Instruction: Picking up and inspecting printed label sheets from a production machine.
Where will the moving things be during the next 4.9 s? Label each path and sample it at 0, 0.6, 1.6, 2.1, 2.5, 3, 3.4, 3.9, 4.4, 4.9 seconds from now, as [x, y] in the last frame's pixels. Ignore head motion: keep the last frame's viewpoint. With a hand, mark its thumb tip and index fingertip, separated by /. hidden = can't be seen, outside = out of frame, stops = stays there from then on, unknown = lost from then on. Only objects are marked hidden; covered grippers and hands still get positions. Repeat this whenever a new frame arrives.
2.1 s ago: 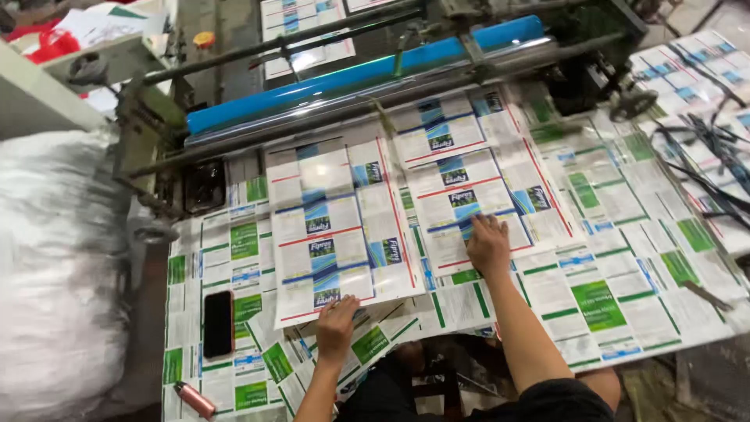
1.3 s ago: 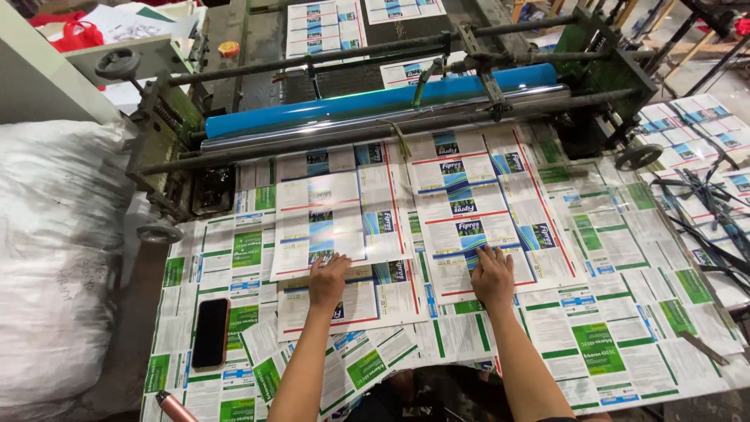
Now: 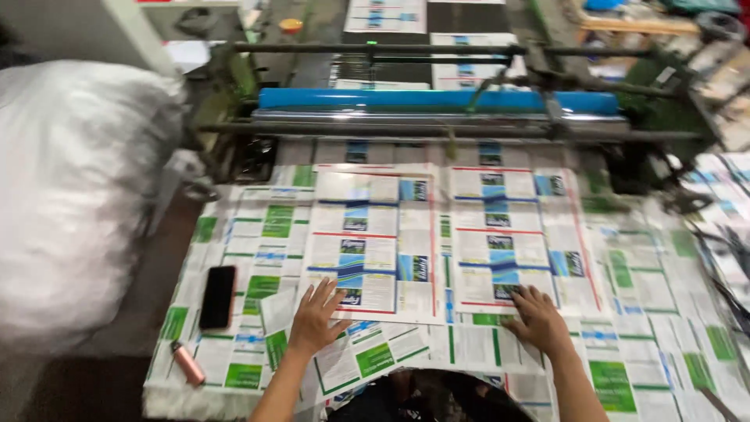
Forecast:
printed label sheet: [373, 244] [380, 241] [401, 232] [409, 244] [458, 231] [412, 221] [422, 200] [496, 60] stops
printed label sheet: hidden hidden hidden hidden hidden hidden [391, 290] [391, 290] [385, 268] [391, 253]
printed label sheet: [519, 240] [532, 227] [555, 212] [575, 56] stops
printed label sheet: hidden hidden hidden [559, 255] [559, 255] [559, 255] [559, 255] [559, 255] [560, 249] [566, 240]
left hand: [348, 320]/[342, 290] [355, 313]/[354, 300] [356, 307]/[354, 307] [350, 296]/[348, 291] [349, 275]/[355, 269] [351, 306]/[360, 297] [349, 278]/[358, 272] [375, 323]/[372, 297] [370, 310]/[371, 298] [374, 311]/[374, 301]
right hand: [506, 323]/[513, 293] [525, 292]/[528, 295] [515, 295]/[502, 276] [514, 277]/[523, 262] [515, 275]/[523, 260] [512, 275]/[521, 262] [508, 276]/[515, 265] [501, 323]/[513, 293] [497, 319]/[514, 299] [533, 299]/[530, 287]

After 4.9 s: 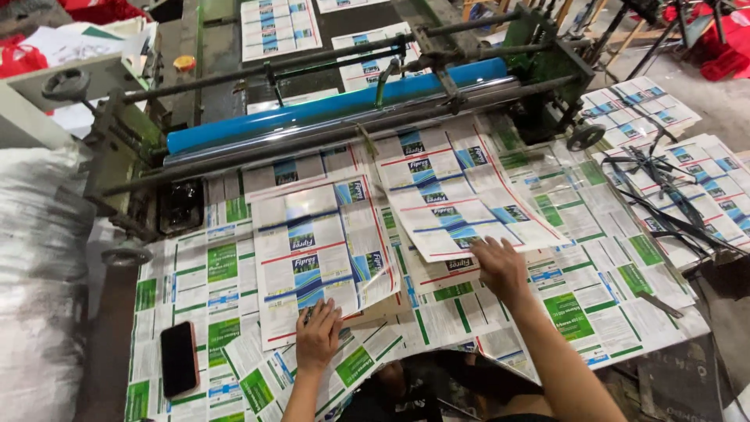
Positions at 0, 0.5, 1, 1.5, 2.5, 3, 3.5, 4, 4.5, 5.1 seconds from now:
printed label sheet: [322, 258] [331, 243] [331, 236] [320, 235] [338, 230] [310, 57] stops
printed label sheet: hidden hidden hidden hidden hidden [344, 294] [344, 294] [331, 262] [329, 252] [322, 262]
printed label sheet: [463, 197] [456, 187] [454, 169] [419, 33] stops
left hand: [340, 318]/[338, 309] [342, 320]/[339, 317] [341, 320]/[339, 317] [314, 288]/[309, 293] [322, 312]/[328, 300] [333, 307]/[336, 293] [338, 309]/[340, 297] [337, 314]/[332, 302] [336, 321]/[333, 309] [338, 321]/[333, 307]
right hand: [478, 257]/[473, 247] [473, 281]/[457, 263] [461, 252]/[448, 236] [459, 245]/[462, 227] [465, 248]/[467, 233] [463, 295]/[459, 261] [462, 293]/[463, 272] [459, 285]/[461, 277] [457, 283]/[448, 267] [468, 275]/[459, 269]

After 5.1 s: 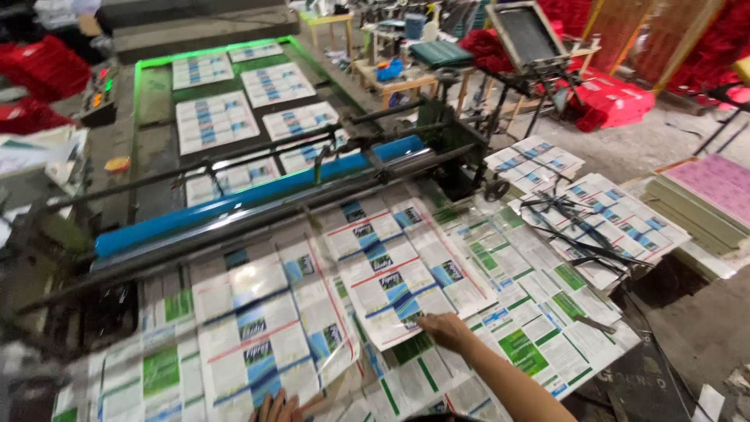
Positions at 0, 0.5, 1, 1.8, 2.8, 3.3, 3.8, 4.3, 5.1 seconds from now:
printed label sheet: [272, 334] [270, 323] [269, 302] [279, 318] [272, 298] [232, 303] [267, 295] [187, 179] [187, 179]
printed label sheet: hidden hidden hidden hidden hidden hidden [295, 368] [295, 368] [266, 343]
printed label sheet: [404, 267] [398, 241] [398, 259] [393, 241] [305, 144] stops
left hand: [303, 403]/[295, 387] [295, 397]/[290, 385] [295, 396]/[290, 385] [300, 406]/[296, 391] [269, 399]/[273, 381] [278, 403]/[286, 385] [277, 370]/[278, 354] [311, 411]/[299, 387] [302, 402]/[292, 383]
right hand: [427, 324]/[417, 320] [426, 295]/[425, 293] [436, 335]/[424, 325] [426, 308]/[407, 293] [417, 296]/[417, 286] [415, 299]/[416, 287] [417, 301]/[417, 292] [417, 347]/[416, 323] [432, 315]/[425, 312]

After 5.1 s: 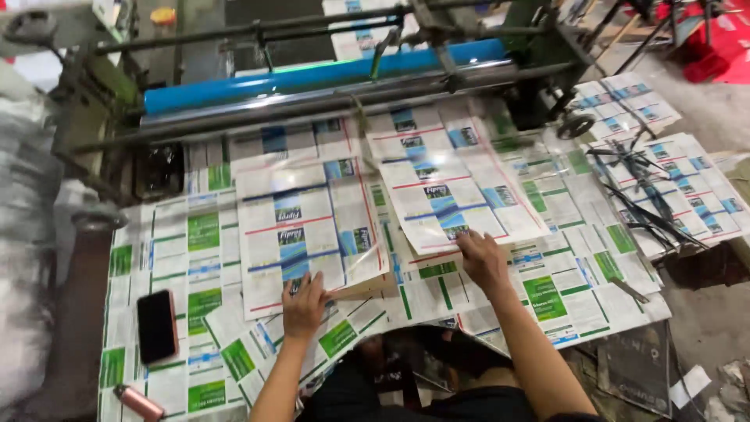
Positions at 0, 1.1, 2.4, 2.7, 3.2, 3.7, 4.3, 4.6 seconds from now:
printed label sheet: [311, 232] [320, 216] [295, 220] [293, 210] [294, 187] [286, 43] stops
printed label sheet: hidden hidden hidden hidden [309, 272] [309, 272] [296, 249] [292, 240]
printed label sheet: [455, 182] [449, 164] [365, 26] stops
left hand: [325, 293]/[319, 275] [333, 300]/[320, 278] [317, 297]/[324, 289] [314, 283]/[320, 277] [317, 262]/[316, 252] [332, 304]/[321, 283] [327, 295]/[324, 284] [326, 296]/[323, 284]
right hand: [467, 246]/[460, 242] [439, 241]/[434, 225] [442, 228]/[447, 210] [443, 229]/[448, 211] [439, 253]/[445, 233] [442, 269]/[446, 244] [449, 270]/[426, 249] [448, 259]/[432, 244]

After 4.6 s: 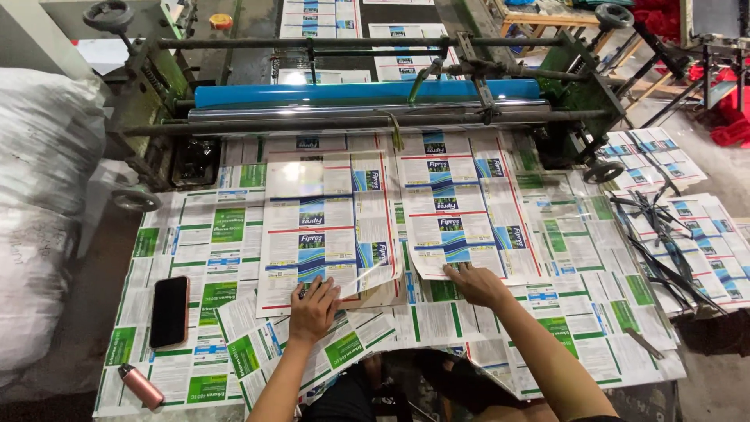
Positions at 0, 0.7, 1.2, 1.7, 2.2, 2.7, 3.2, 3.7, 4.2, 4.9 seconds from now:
printed label sheet: [328, 232] [332, 233] [361, 223] [372, 222] [367, 220] [374, 213] [360, 201] [351, 186] [358, 53] [358, 53]
printed label sheet: hidden hidden hidden hidden hidden hidden hidden [352, 264] [352, 264] [338, 239]
printed label sheet: [465, 211] [478, 213] [492, 208] [500, 188] [436, 50] stops
printed label sheet: hidden hidden hidden hidden [513, 212] [513, 212] [513, 212] [513, 212] [482, 219] [477, 220]
left hand: [338, 298]/[337, 287] [336, 297]/[335, 287] [338, 295]/[337, 285] [338, 297]/[336, 287] [333, 293]/[329, 285] [332, 298]/[332, 297] [330, 283]/[335, 279] [346, 284]/[341, 264] [347, 309]/[342, 287] [344, 299]/[344, 287]
right hand: [461, 281]/[447, 263] [487, 268]/[477, 259] [467, 290]/[456, 272] [460, 261]/[453, 247] [460, 258]/[459, 247] [457, 256]/[457, 248] [458, 257]/[458, 249] [449, 297]/[458, 267] [449, 292]/[450, 276] [458, 281]/[456, 267]

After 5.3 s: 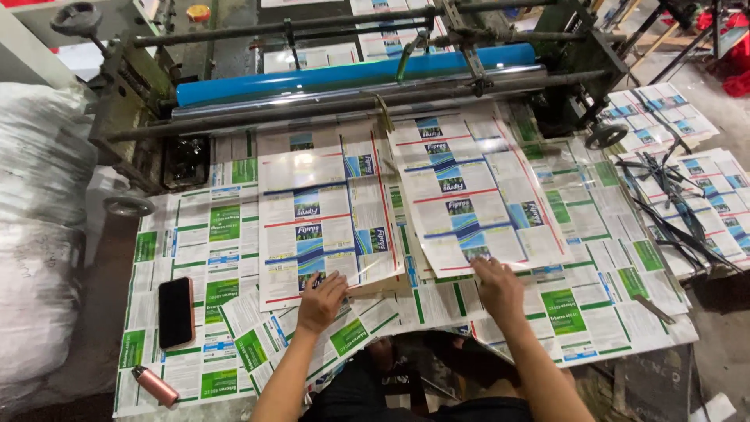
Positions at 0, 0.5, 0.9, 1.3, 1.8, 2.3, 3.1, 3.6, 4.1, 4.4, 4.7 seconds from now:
printed label sheet: [326, 225] [335, 219] [342, 210] [351, 209] [348, 222] [353, 216] [329, 184] [314, 139] stops
printed label sheet: hidden hidden hidden hidden hidden hidden [339, 262] [339, 262] [327, 232] [327, 217] [331, 213]
printed label sheet: [475, 199] [472, 184] [466, 165] [469, 154] [407, 19] stops
printed label sheet: hidden hidden hidden [523, 209] [523, 209] [523, 209] [523, 209] [523, 209] [485, 195] [469, 186] [473, 170]
left hand: [345, 290]/[345, 283] [349, 292]/[346, 286] [351, 293]/[346, 288] [351, 293]/[347, 286] [336, 262]/[331, 263] [336, 296]/[343, 287] [335, 247]/[337, 238] [352, 294]/[343, 268] [344, 287]/[343, 281] stops
right hand: [487, 272]/[472, 260] [472, 261]/[460, 245] [465, 243]/[452, 227] [458, 240]/[450, 222] [458, 237]/[452, 223] [460, 237]/[454, 224] [454, 249]/[454, 232] [452, 286]/[459, 252] [484, 246]/[481, 240] [464, 278]/[454, 268] [459, 263]/[450, 250]

